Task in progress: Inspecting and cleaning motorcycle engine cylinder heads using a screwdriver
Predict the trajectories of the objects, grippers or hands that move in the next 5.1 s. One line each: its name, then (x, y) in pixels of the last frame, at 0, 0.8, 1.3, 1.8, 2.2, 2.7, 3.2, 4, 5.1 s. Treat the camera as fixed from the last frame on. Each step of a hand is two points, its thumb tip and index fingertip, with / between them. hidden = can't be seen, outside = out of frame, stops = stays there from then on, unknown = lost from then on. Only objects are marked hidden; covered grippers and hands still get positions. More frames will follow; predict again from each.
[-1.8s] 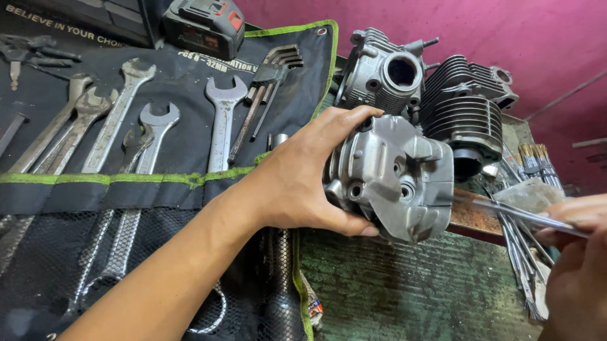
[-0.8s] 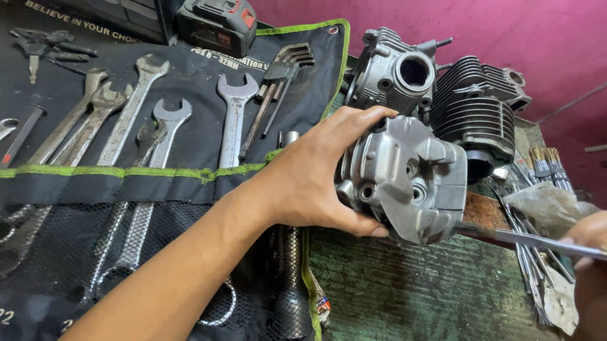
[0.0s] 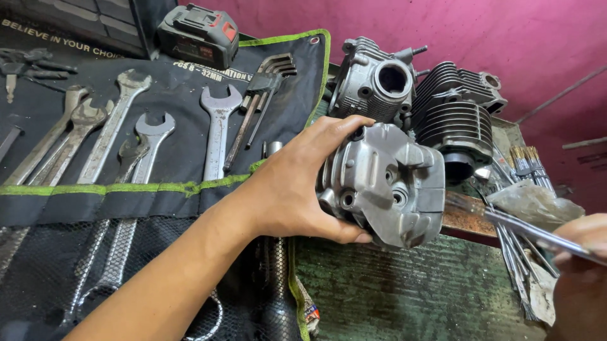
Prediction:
thin silver-handled brush: (541, 234) (512, 221) (499, 256) (515, 226) (499, 237) (511, 224) (507, 216) (485, 241) (498, 251)
right hand: (586, 246)/(561, 252) (568, 228)/(518, 232) (569, 269)/(531, 263) (566, 218)/(557, 231) (552, 235)/(529, 236) (573, 235)/(550, 233) (548, 220)/(536, 216) (530, 253)/(512, 242) (557, 277)/(528, 262)

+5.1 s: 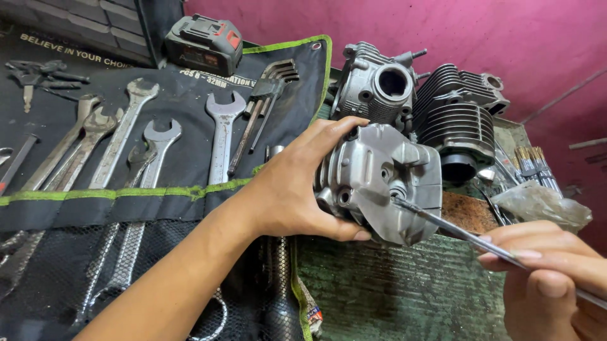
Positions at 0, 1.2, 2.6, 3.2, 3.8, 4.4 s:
thin silver-handled brush: (498, 251) (465, 270) (496, 229) (515, 236) stops
right hand: (556, 276)/(529, 262) (489, 284)/(477, 268) (523, 228)/(517, 224) (562, 230)/(539, 229) (553, 209)/(525, 247) (527, 236)/(545, 236)

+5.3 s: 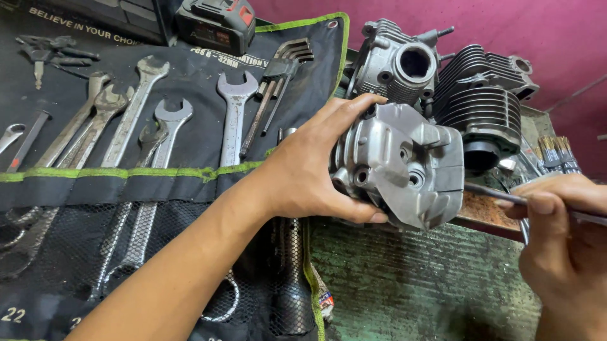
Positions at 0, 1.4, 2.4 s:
thin silver-handled brush: (541, 206) (545, 223) (523, 197)
left hand: (381, 220)/(386, 101) (384, 216)/(379, 94) (385, 214)/(384, 88)
right hand: (558, 196)/(540, 207) (590, 205)/(546, 232) (532, 183)/(521, 190)

